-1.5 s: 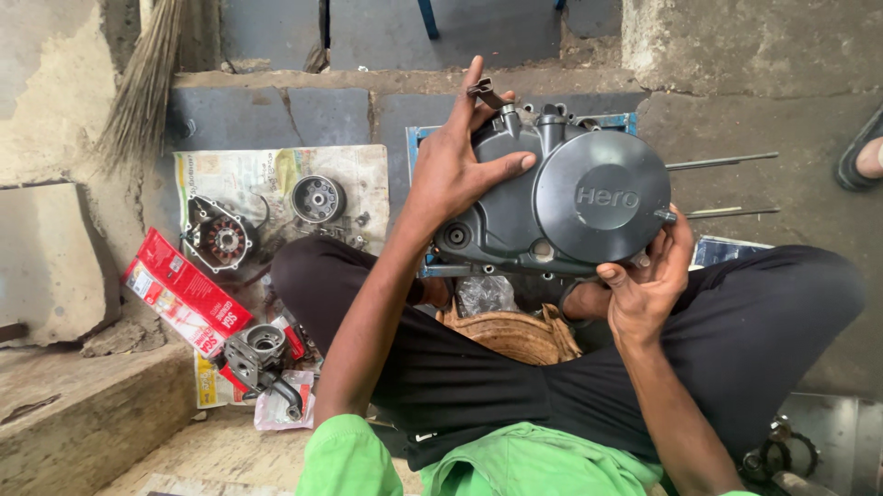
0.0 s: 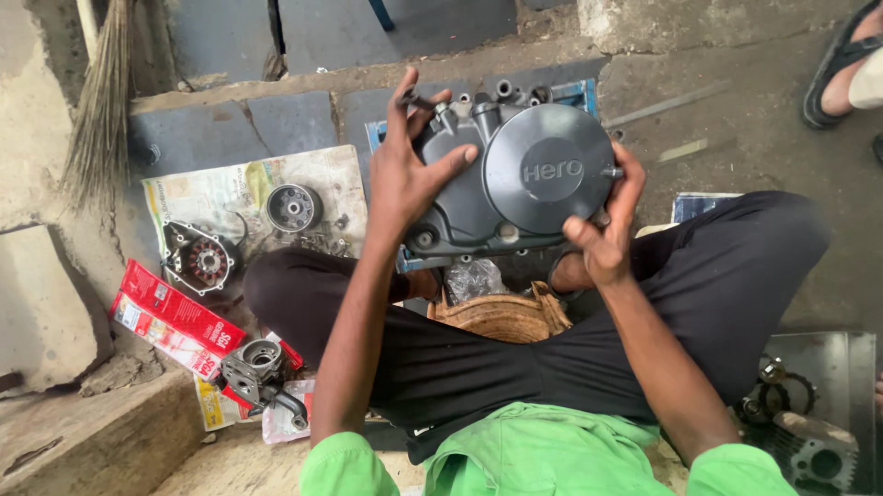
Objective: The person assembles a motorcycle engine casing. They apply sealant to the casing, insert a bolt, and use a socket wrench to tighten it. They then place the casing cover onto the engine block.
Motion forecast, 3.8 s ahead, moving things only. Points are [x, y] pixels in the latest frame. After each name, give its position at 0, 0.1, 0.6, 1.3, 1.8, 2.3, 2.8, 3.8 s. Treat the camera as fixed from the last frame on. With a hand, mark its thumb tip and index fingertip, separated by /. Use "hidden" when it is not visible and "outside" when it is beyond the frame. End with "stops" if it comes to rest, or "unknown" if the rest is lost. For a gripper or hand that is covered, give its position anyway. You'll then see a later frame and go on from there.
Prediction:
left hand: [479, 152]/[406, 67] [481, 153]/[407, 75] [487, 140]/[411, 64] [489, 139]/[415, 56] [485, 154]/[412, 83] [479, 159]/[413, 84] [479, 154]/[411, 78] [483, 152]/[407, 70]
right hand: [573, 221]/[618, 145] [582, 205]/[618, 134] [609, 137]/[602, 99] [621, 136]/[605, 108] [620, 138]/[599, 111] [617, 156]/[595, 130] [577, 107]/[612, 29] [492, 80]/[524, 13]

